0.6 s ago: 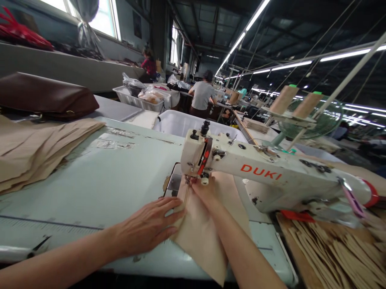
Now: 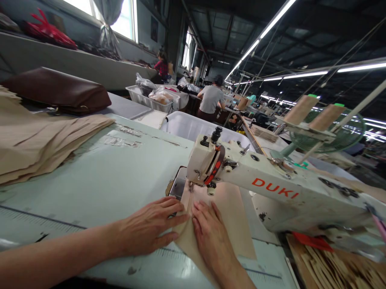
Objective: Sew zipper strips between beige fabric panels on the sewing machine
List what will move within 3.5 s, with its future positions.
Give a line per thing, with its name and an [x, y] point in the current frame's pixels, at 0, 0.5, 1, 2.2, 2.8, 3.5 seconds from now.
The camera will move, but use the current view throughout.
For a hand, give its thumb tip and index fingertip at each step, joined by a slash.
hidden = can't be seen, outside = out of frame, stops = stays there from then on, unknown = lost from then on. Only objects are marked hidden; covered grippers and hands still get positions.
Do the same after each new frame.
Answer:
beige fabric panel with zipper strip: [217, 221] [218, 209] [221, 204] [203, 229] [226, 241] [224, 234]
left hand: [178, 236]/[194, 222] [182, 221]/[194, 207] [184, 216]/[196, 197] [179, 202]/[188, 199] [174, 205]/[193, 197] [176, 203]/[193, 195]
right hand: [197, 217]/[189, 208] [199, 208]/[191, 201] [202, 202]/[194, 191] [213, 200]/[215, 203] [188, 210]/[191, 194] [191, 206]/[194, 189]

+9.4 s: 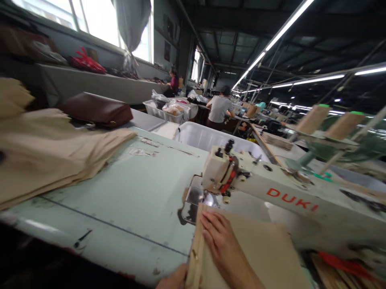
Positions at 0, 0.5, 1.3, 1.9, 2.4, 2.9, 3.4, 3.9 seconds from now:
beige fabric panel with zipper strip: [247, 253] [231, 225] [235, 236] [240, 240] [267, 279] [267, 284] [268, 275] [266, 280]
beige fabric panel with slot cutout: [60, 153] [59, 150] [59, 151] [51, 157] [169, 253] [174, 269] [176, 254] [170, 261]
right hand: [210, 234]/[204, 219] [208, 236]/[204, 222] [209, 236]/[205, 221] [208, 235]/[204, 219] [209, 238]/[204, 218] [211, 244]/[202, 223] stops

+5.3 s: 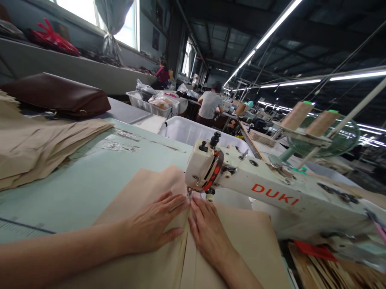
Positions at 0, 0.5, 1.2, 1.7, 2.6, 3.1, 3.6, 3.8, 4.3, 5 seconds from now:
beige fabric panel with zipper strip: [238, 245] [237, 234] [241, 272] [243, 287] [241, 285] outside outside outside [246, 287] [244, 286]
beige fabric panel with slot cutout: [142, 229] [142, 225] [139, 247] [131, 253] [107, 273] [104, 278] [104, 276] [109, 272] [117, 276] [126, 264]
left hand: [179, 231]/[193, 204] [180, 229]/[193, 202] outside unknown
right hand: [193, 217]/[190, 200] [194, 218]/[189, 200] outside outside outside outside outside outside outside outside

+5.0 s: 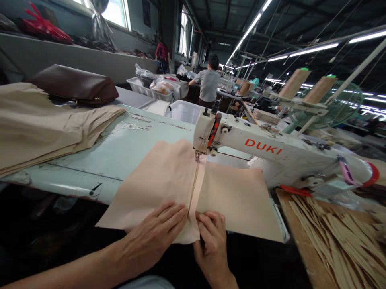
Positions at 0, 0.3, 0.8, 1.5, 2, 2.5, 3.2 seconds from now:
beige fabric panel with zipper strip: [236, 201] [235, 200] [238, 197] [234, 182] [236, 180] [237, 181] [237, 172]
beige fabric panel with slot cutout: [160, 191] [159, 194] [157, 193] [161, 175] [168, 171] [169, 170] [171, 164]
left hand: [169, 227]/[191, 218] [169, 239]/[193, 216] [177, 246]/[193, 214] [184, 203]/[200, 189] [185, 207]/[197, 180] [186, 212]/[198, 183] [190, 202]/[199, 178]
right hand: [201, 230]/[191, 220] [209, 222]/[198, 223] [201, 202]/[188, 187] [203, 183]/[190, 173] [202, 166]/[200, 163] [200, 165]/[200, 165] [207, 166]/[199, 164]

